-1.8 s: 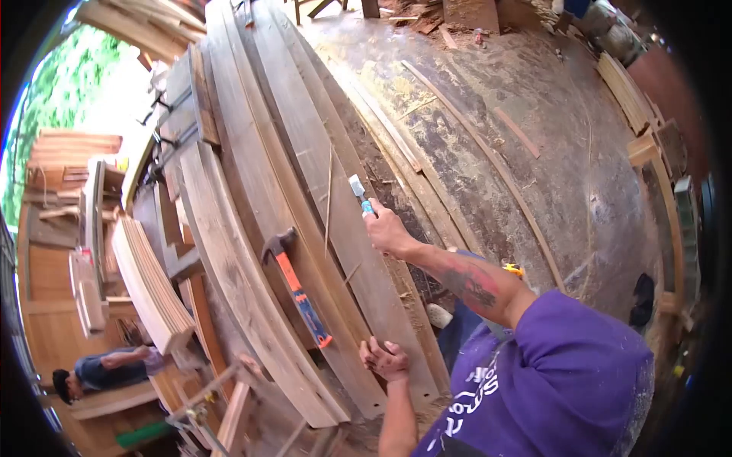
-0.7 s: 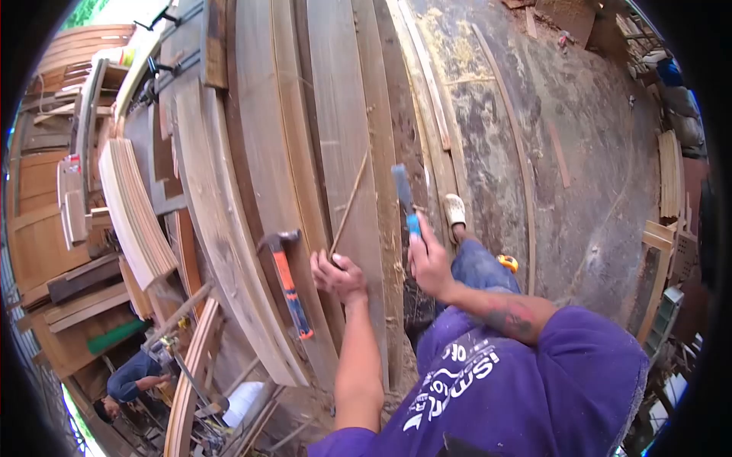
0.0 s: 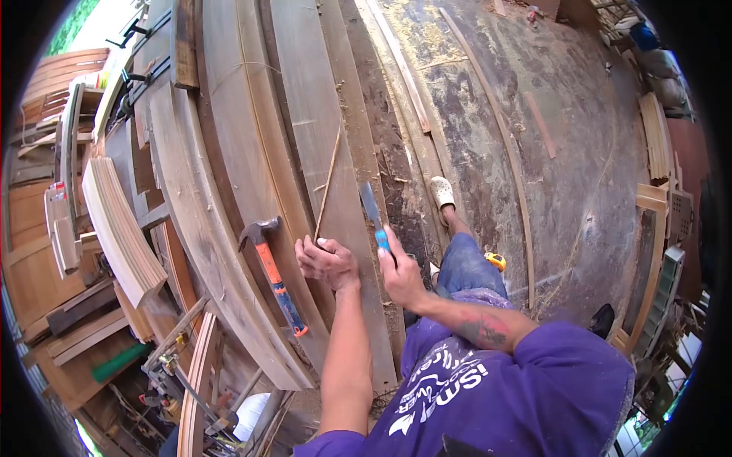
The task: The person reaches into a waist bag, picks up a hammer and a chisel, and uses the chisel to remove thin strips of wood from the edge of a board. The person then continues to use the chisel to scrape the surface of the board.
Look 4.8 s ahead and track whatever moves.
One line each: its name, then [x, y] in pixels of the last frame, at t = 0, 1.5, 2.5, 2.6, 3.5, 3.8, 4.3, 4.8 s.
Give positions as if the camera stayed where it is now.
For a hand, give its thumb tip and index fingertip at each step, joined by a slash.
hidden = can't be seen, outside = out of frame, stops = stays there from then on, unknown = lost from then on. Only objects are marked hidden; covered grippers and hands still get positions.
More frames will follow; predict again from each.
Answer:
chisel with blue and black handle: [379, 231] [340, 68] [327, 24] [318, 50] outside outside outside outside
left hand: [322, 242]/[305, 237] [321, 244]/[305, 238] [321, 247]/[307, 242] [321, 247]/[306, 242] [300, 67]/[279, 68] [278, 9]/[269, 19] [277, 14]/[269, 24] [273, 16]/[261, 23]
right hand: [384, 248]/[389, 221] [342, 71]/[342, 60] [320, 50]/[316, 44] [311, 39]/[303, 35] outside outside outside outside

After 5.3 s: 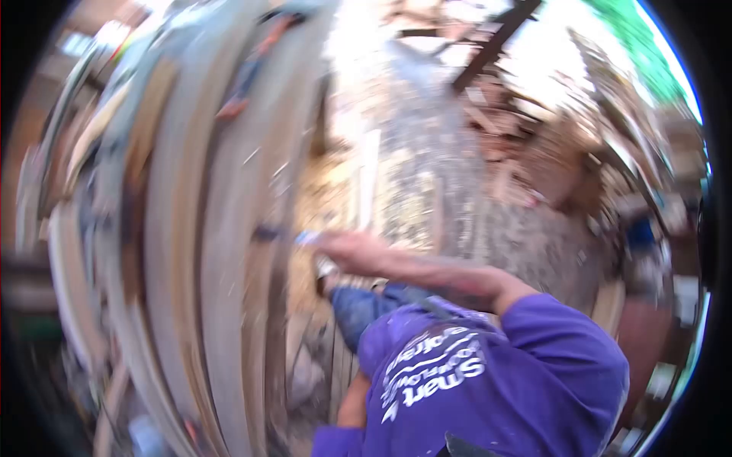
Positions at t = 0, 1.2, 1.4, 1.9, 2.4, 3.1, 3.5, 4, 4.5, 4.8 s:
chisel with blue and black handle: [295, 238] [301, 231] [318, 236] [306, 208] [318, 208] [311, 177] [313, 169] [306, 186] [318, 194] [308, 194]
left hand: [346, 357]/[340, 354] [191, 250]/[200, 259] [190, 250]/[199, 260] [194, 250]/[201, 259] [191, 250]/[198, 259] [195, 252]/[201, 261] [193, 247]/[199, 258] [193, 251]/[200, 260] stops
right hand: [332, 264]/[308, 248] [322, 243]/[306, 229] [345, 252]/[329, 238] [329, 220]/[311, 206] [330, 216]/[315, 204] [343, 194]/[328, 181] [338, 183]/[322, 167] [333, 202]/[316, 187] [344, 210]/[330, 198] [332, 209]/[317, 193]

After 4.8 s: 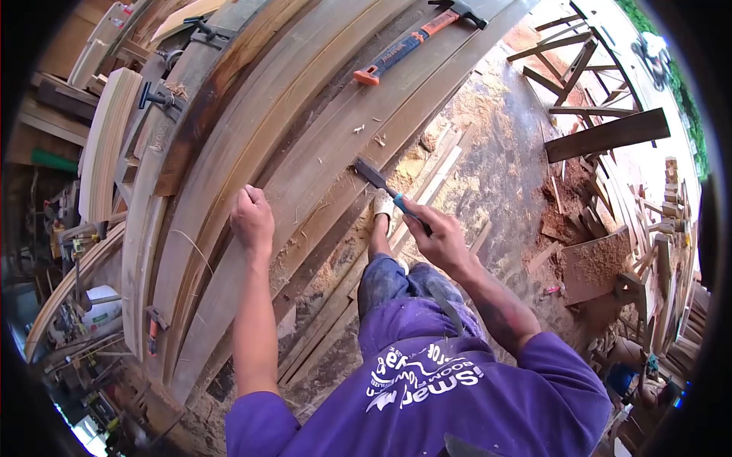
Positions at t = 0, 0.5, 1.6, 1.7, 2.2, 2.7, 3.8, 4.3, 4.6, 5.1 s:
chisel with blue and black handle: [395, 197] [393, 200] [421, 186] [428, 182] [433, 155] [446, 142] [464, 125] [470, 107] [476, 101] [486, 82]
left hand: [252, 187]/[254, 199] [251, 186]/[252, 198] [250, 187]/[251, 200] [250, 189]/[251, 200] [251, 189]/[253, 202] [247, 194]/[248, 208] [343, 170]/[334, 164] [341, 165]/[336, 168] [339, 162]/[335, 165] [338, 168]/[331, 171]
right hand: [409, 222]/[404, 201] [411, 230]/[406, 211] [435, 213]/[433, 194] [440, 208]/[438, 189] [443, 176]/[439, 153] [458, 164]/[456, 147] [485, 153]/[478, 134] [486, 126]/[479, 109] [493, 118]/[484, 103] [503, 105]/[495, 94]

